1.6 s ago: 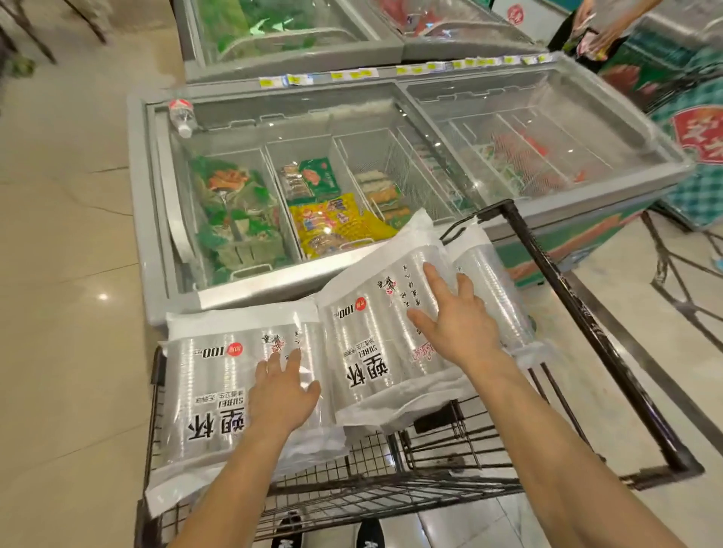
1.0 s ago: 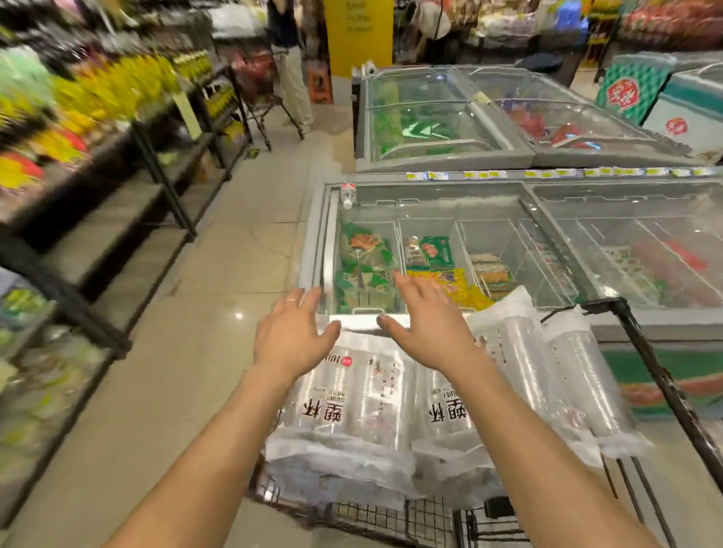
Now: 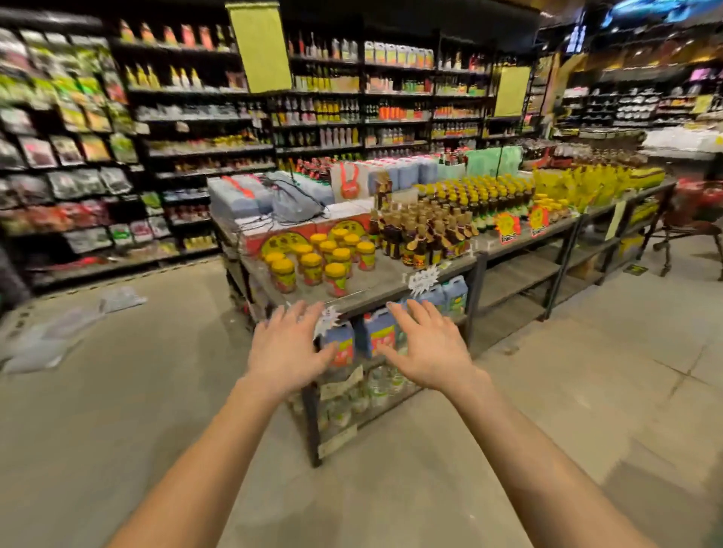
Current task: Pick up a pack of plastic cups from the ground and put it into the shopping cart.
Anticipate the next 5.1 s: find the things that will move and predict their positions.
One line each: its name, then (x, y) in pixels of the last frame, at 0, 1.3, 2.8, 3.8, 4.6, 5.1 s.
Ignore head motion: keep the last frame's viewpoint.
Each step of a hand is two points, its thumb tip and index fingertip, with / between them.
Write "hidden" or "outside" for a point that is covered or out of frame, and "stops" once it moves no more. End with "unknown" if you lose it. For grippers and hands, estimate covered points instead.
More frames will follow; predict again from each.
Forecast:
clear pack of plastic cups: (121, 299) (121, 299) (121, 299) (121, 299) (122, 298) (100, 243)
left hand: (337, 342)/(321, 301) (101, 231)/(81, 224) (68, 192)/(59, 187) (87, 233)/(81, 233) (109, 298)/(101, 298) (88, 242)/(79, 240)
right hand: (375, 342)/(390, 298) (120, 224)/(121, 209) (82, 191)/(86, 184) (105, 232)/(110, 229) (128, 290)/(137, 287) (108, 235)/(115, 232)

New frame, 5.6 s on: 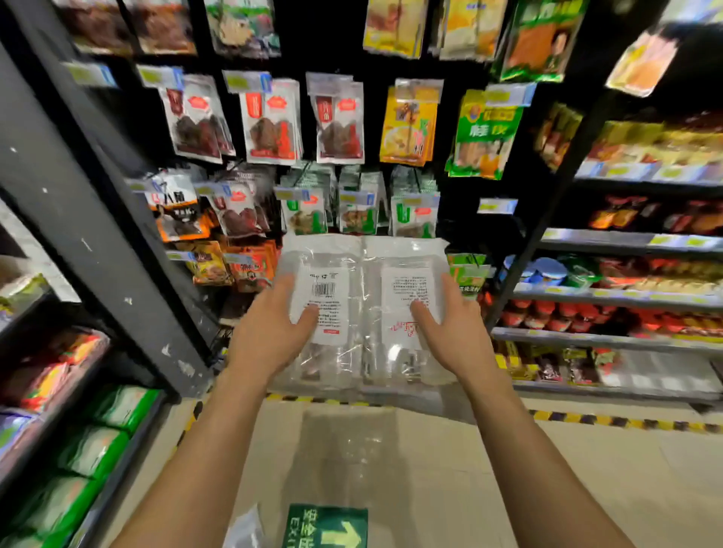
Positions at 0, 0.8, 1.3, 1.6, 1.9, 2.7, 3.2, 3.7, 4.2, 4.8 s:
clear pack of plastic cups: (364, 316) outside hidden hidden hidden hidden hidden hidden hidden hidden
left hand: (315, 303)/(295, 270) outside unknown

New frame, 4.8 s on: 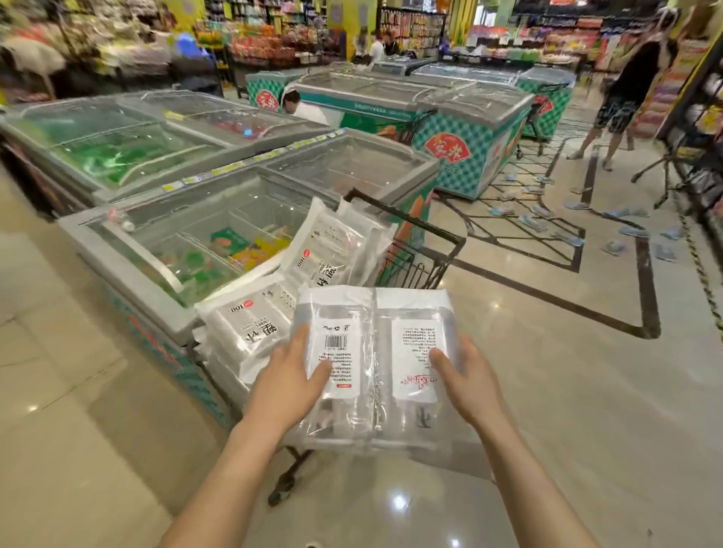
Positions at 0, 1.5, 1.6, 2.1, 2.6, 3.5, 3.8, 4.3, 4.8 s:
clear pack of plastic cups: (376, 367) (381, 264) (377, 278) (366, 327) (375, 284) hidden hidden hidden hidden
left hand: (328, 356)/(304, 316) (313, 322)/(296, 312) (313, 322)/(296, 313) (312, 324)/(296, 314) (309, 292)/(287, 283) unknown
right hand: (433, 347)/(439, 339) (393, 277)/(372, 259) (389, 290)/(367, 275) (377, 319)/(369, 321) (344, 258)/(332, 251) outside unknown

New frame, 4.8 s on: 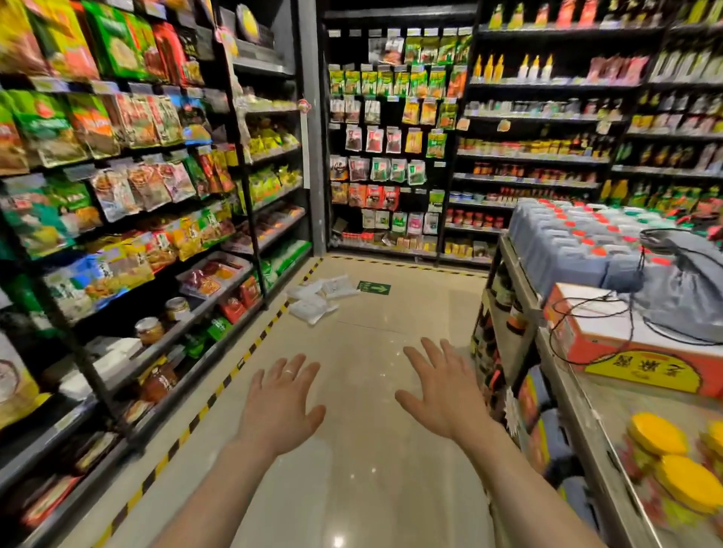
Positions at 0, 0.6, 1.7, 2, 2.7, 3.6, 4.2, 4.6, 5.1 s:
clear pack of plastic cups: (338, 287) (338, 287) (338, 287) (338, 287) (338, 287) (338, 286) (340, 244) (332, 188) (322, 155)
left hand: (326, 401)/(318, 355) (324, 264)/(319, 246) (339, 202)/(335, 199) (336, 198)/(332, 192) (341, 221)/(334, 223) (334, 284)/(326, 284) (336, 240)/(328, 242) (326, 184)/(319, 185) (320, 152)/(308, 150)
right hand: (394, 384)/(406, 341) (357, 261)/(365, 243) (356, 202)/(358, 195) (350, 195)/(353, 190) (352, 220)/(352, 221) (344, 283)/(347, 278) (346, 240)/(350, 236) (341, 184)/(344, 179) (330, 151)/(330, 146)

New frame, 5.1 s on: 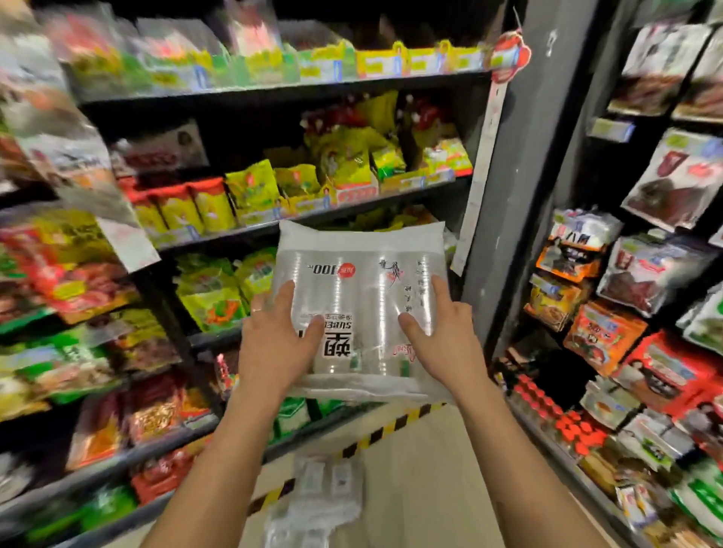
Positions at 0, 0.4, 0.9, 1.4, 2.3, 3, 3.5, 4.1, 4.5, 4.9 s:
clear pack of plastic cups: (360, 311) (163, 394) hidden hidden hidden hidden hidden hidden hidden hidden
left hand: (321, 316)/(289, 283) (75, 443)/outside unknown
right hand: (402, 311)/(434, 273) (213, 374)/(241, 303) unknown

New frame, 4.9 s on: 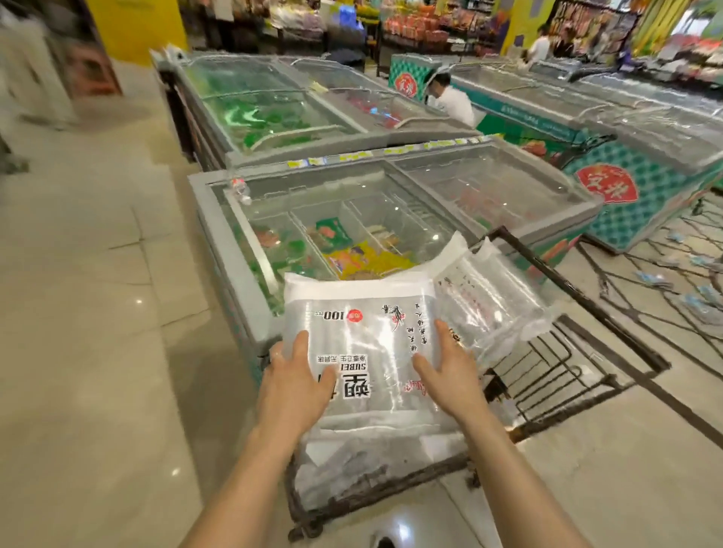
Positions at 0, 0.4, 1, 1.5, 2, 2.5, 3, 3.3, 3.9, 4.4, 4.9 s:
clear pack of plastic cups: (361, 353) (358, 335) (368, 345) (369, 378) hidden hidden hidden hidden hidden hidden hidden
left hand: (330, 362)/(301, 329) (337, 349)/(310, 328) (336, 352)/(304, 328) (162, 374)/(93, 333) unknown
right hand: (417, 353)/(438, 317) (395, 337)/(404, 310) (389, 329)/(397, 307) (236, 327)/(229, 268) unknown

